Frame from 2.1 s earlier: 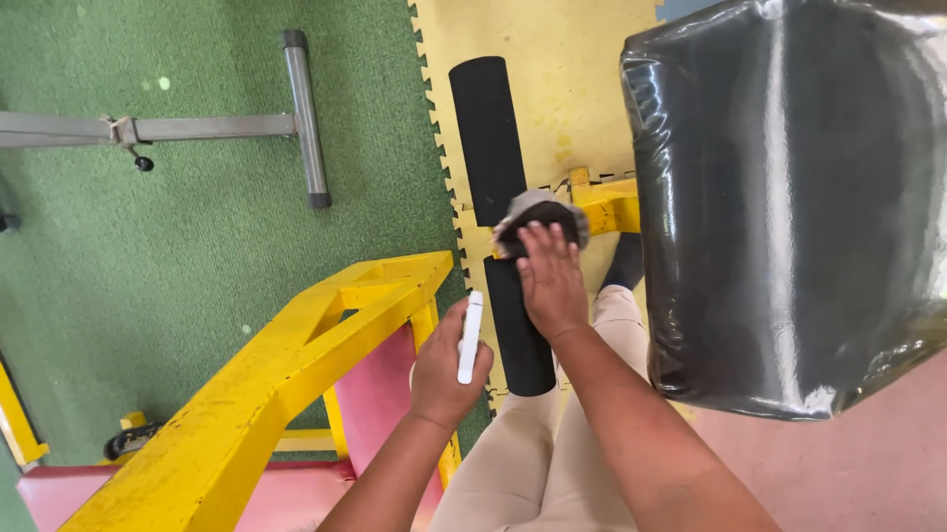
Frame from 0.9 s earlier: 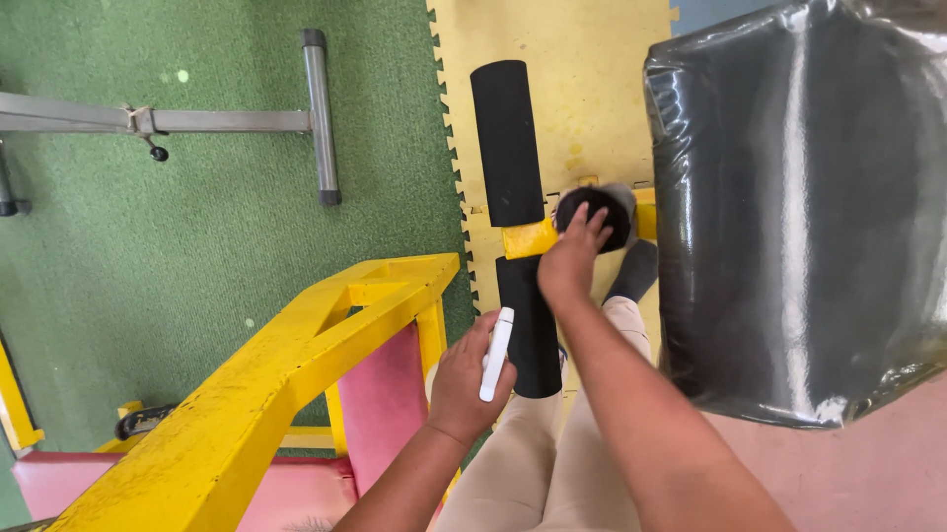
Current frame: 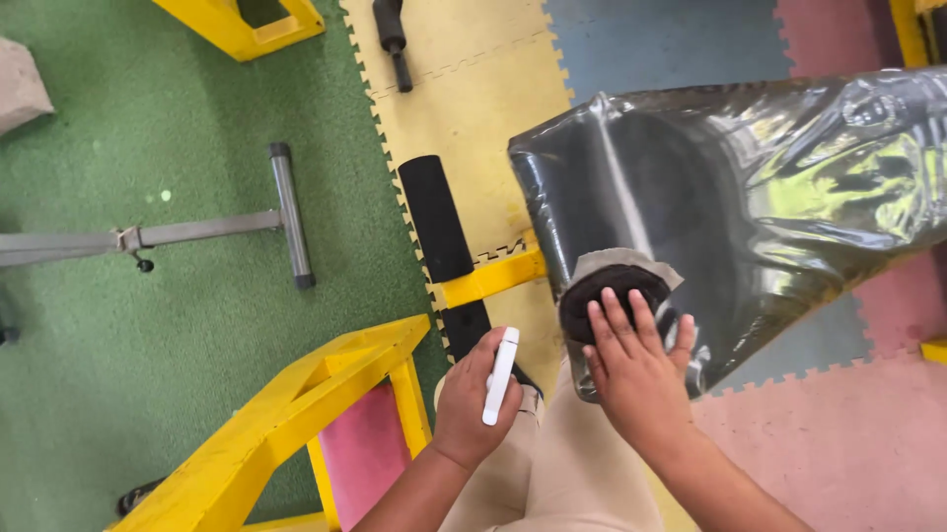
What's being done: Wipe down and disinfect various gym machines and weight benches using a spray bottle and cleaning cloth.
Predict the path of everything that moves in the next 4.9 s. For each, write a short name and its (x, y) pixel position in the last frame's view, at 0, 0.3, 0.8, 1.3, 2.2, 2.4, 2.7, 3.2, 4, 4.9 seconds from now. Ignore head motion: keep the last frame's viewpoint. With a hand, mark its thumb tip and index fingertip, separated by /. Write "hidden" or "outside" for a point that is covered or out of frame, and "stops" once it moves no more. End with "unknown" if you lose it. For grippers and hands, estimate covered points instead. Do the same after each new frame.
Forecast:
white spray bottle: (499, 381) (591, 359) (686, 317) (775, 376) outside outside outside outside outside outside
red and black cleaning cloth: (617, 296) (657, 204) (691, 132) (758, 303) outside outside outside outside outside outside
left hand: (511, 382)/(502, 330) (601, 358)/(601, 300) (693, 313)/(697, 251) (782, 371)/(798, 297) outside outside outside outside outside outside
right hand: (592, 348)/(596, 305) (628, 242)/(631, 201) (669, 171)/(674, 128) (751, 352)/(742, 312) outside outside outside outside outside outside

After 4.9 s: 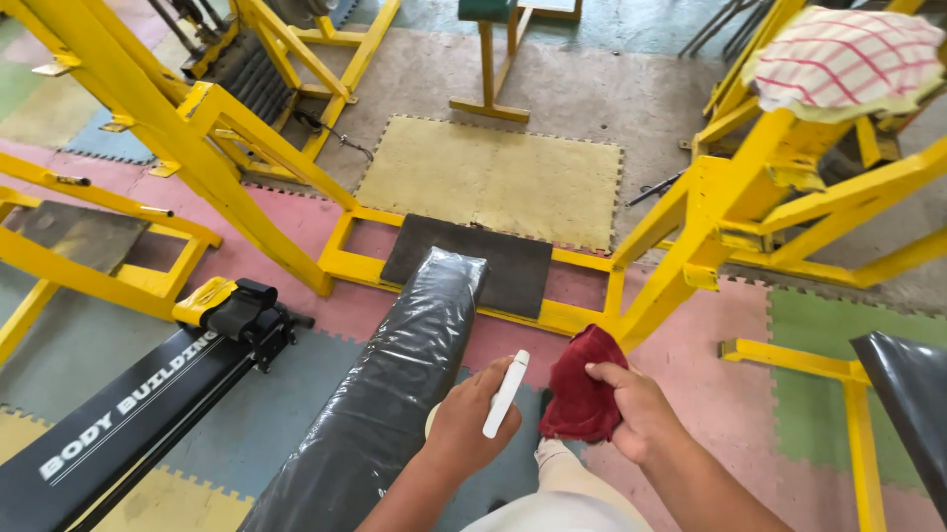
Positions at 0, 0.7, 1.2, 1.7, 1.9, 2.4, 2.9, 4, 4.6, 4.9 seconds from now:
white spray bottle: (503, 399) (520, 256) (529, 220) (493, 168) (472, 152) (431, 98) (387, 70) (385, 22) outside outside
red and black cleaning cloth: (584, 386) (586, 237) (581, 197) (537, 155) (515, 140) (471, 100) (428, 77) (406, 24) outside outside
left hand: (508, 408)/(509, 356) (525, 261)/(519, 225) (535, 228)/(529, 192) (498, 172)/(492, 142) (479, 156)/(472, 126) (438, 103)/(431, 73) (395, 73)/(384, 47) (393, 26)/(371, 1) outside outside
right hand: (592, 368)/(582, 355) (595, 221)/(588, 212) (592, 178)/(580, 176) (545, 137)/(538, 133) (523, 123)/(517, 120) (477, 80)/(471, 82) (433, 54)/(424, 62) (404, 3)/(396, 15) outside outside

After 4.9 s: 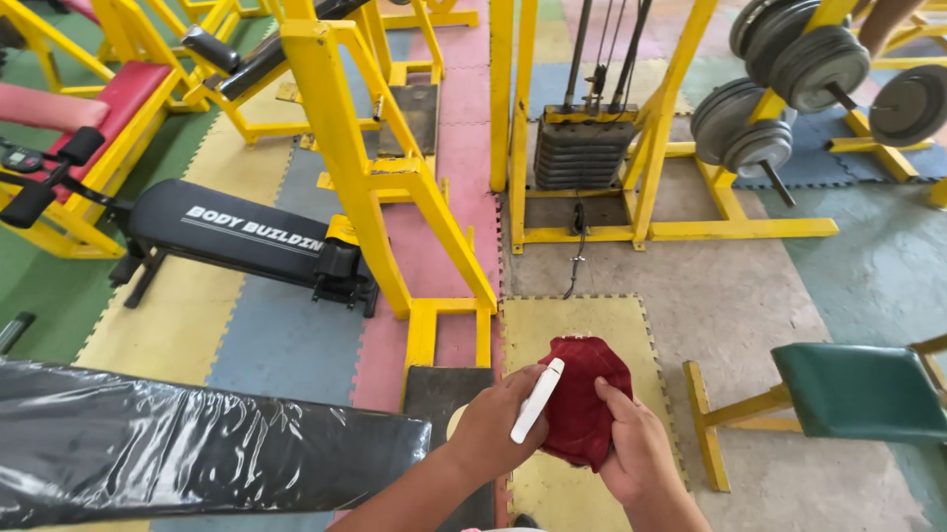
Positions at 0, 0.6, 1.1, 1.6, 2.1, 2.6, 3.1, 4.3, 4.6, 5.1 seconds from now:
white spray bottle: (534, 405) (517, 422) (547, 425) (611, 392) (635, 365) (643, 297) (625, 214) (528, 173) (546, 156) (541, 144)
red and black cleaning cloth: (584, 400) (559, 406) (585, 407) (651, 395) (672, 373) (675, 311) (653, 226) (542, 156) (559, 136) (561, 131)
left hand: (539, 419)/(549, 365) (524, 436)/(523, 379) (553, 438)/(552, 383) (612, 411)/(618, 356) (636, 386)/(636, 331) (646, 314)/(648, 268) (627, 229)/(627, 193) (539, 181)/(516, 154) (555, 164)/(530, 139) (556, 152)/(527, 134)
right hand: (607, 382)/(587, 377) (575, 382)/(554, 381) (600, 386)/(577, 384) (671, 375)/(646, 367) (691, 354)/(665, 349) (693, 294)/(671, 295) (665, 209)/(650, 215) (542, 139)/(528, 148) (558, 119)/(542, 130) (559, 112)/(546, 125)

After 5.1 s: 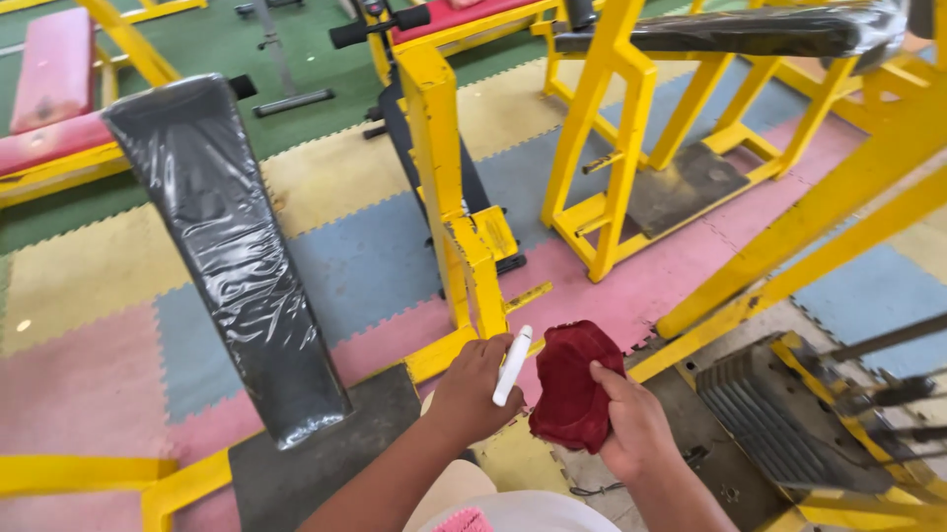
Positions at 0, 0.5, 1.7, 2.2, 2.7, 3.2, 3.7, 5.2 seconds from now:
white spray bottle: (511, 369) (484, 301) (485, 241) (482, 231) (494, 227) (502, 225) (504, 226) (500, 194)
red and black cleaning cloth: (576, 384) (575, 326) (559, 213) (515, 217) (509, 198) (517, 201) (523, 212) (531, 134)
left hand: (516, 396)/(511, 341) (487, 322)/(479, 287) (491, 257)/(477, 243) (494, 240)/(472, 223) (503, 235)/(484, 215) (512, 236)/(491, 213) (512, 235)/(493, 214) (509, 204)/(492, 174)
right hand: (597, 365)/(579, 356) (593, 306)/(582, 301) (566, 194)/(556, 193) (523, 255)/(510, 231) (513, 234)/(501, 213) (522, 232)/(505, 216) (536, 243)/(514, 223) (532, 155)/(515, 145)

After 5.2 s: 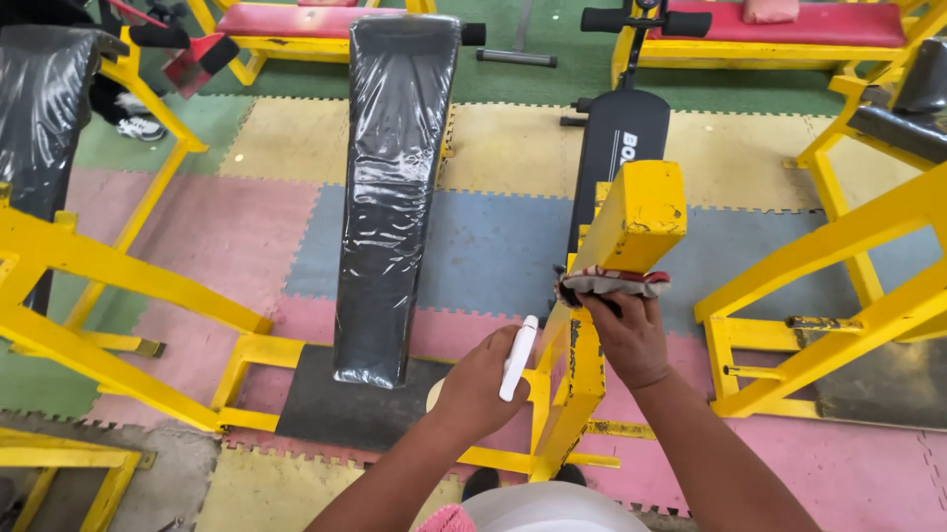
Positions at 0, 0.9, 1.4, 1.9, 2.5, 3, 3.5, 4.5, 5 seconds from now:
white spray bottle: (516, 362) (555, 333) (525, 338) (516, 348) (523, 352) (518, 351) (518, 353) (510, 339) (509, 344)
red and black cleaning cloth: (611, 285) (599, 315) (590, 225) (578, 304) (563, 336) (551, 308) (544, 307) (647, 225) (602, 299)
left hand: (521, 380)/(521, 330) (556, 356)/(548, 326) (526, 357)/(524, 310) (519, 366)/(517, 319) (523, 370)/(523, 324) (516, 370)/(517, 329) (518, 371)/(518, 327) (511, 357)/(513, 307) (511, 359)/(513, 313)
right hand: (600, 309)/(580, 292) (600, 343)/(595, 329) (565, 264)/(558, 247) (570, 330)/(556, 315) (555, 375)/(546, 361) (541, 352)/(533, 336) (537, 353)/(529, 338) (680, 233)/(663, 218) (632, 259)/(615, 251)

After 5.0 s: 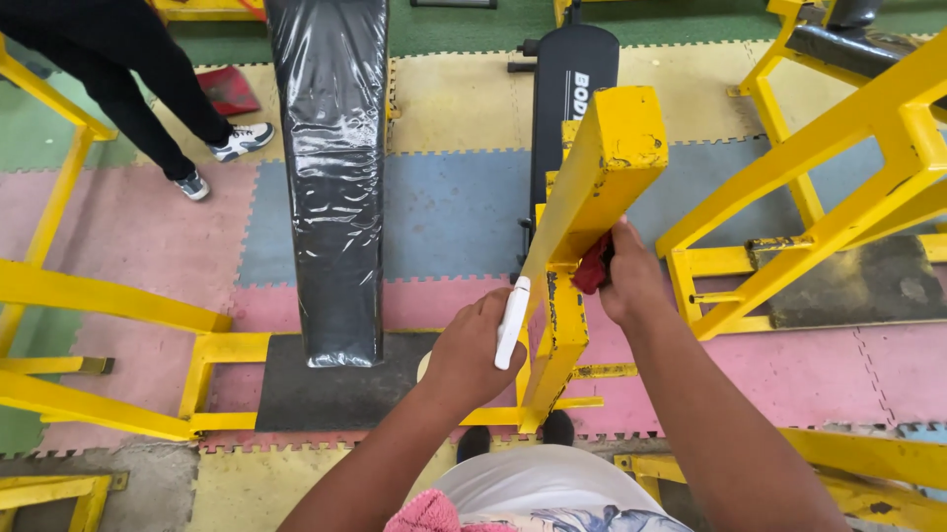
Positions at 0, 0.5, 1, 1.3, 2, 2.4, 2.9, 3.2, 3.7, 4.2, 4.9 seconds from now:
white spray bottle: (511, 327) (514, 321) (494, 314) (490, 312) (538, 318) (542, 316) (526, 295) (504, 285) (479, 271) (467, 231) (480, 171)
red and black cleaning cloth: (595, 263) (613, 123) (612, 144) (555, 247) (580, 312) (596, 347) (595, 331) (564, 322) (556, 312) (572, 250) (611, 123)
left hand: (515, 341)/(511, 293) (519, 339)/(513, 288) (499, 332)/(495, 280) (495, 326)/(494, 280) (538, 335)/(545, 292) (541, 330)/(549, 289) (522, 313)/(533, 272) (499, 301)/(517, 259) (476, 288)/(504, 246) (461, 251)/(490, 206) (452, 191)/(524, 169)
right hand: (622, 218)/(603, 211) (578, 188)/(569, 163) (565, 212)/(545, 191) (536, 288)/(527, 277) (567, 343)/(561, 328) (612, 338)/(609, 329) (614, 315)/(604, 309) (601, 313)/(588, 304) (599, 309)/(588, 297) (615, 248)/(610, 229) (641, 147)/(638, 124)

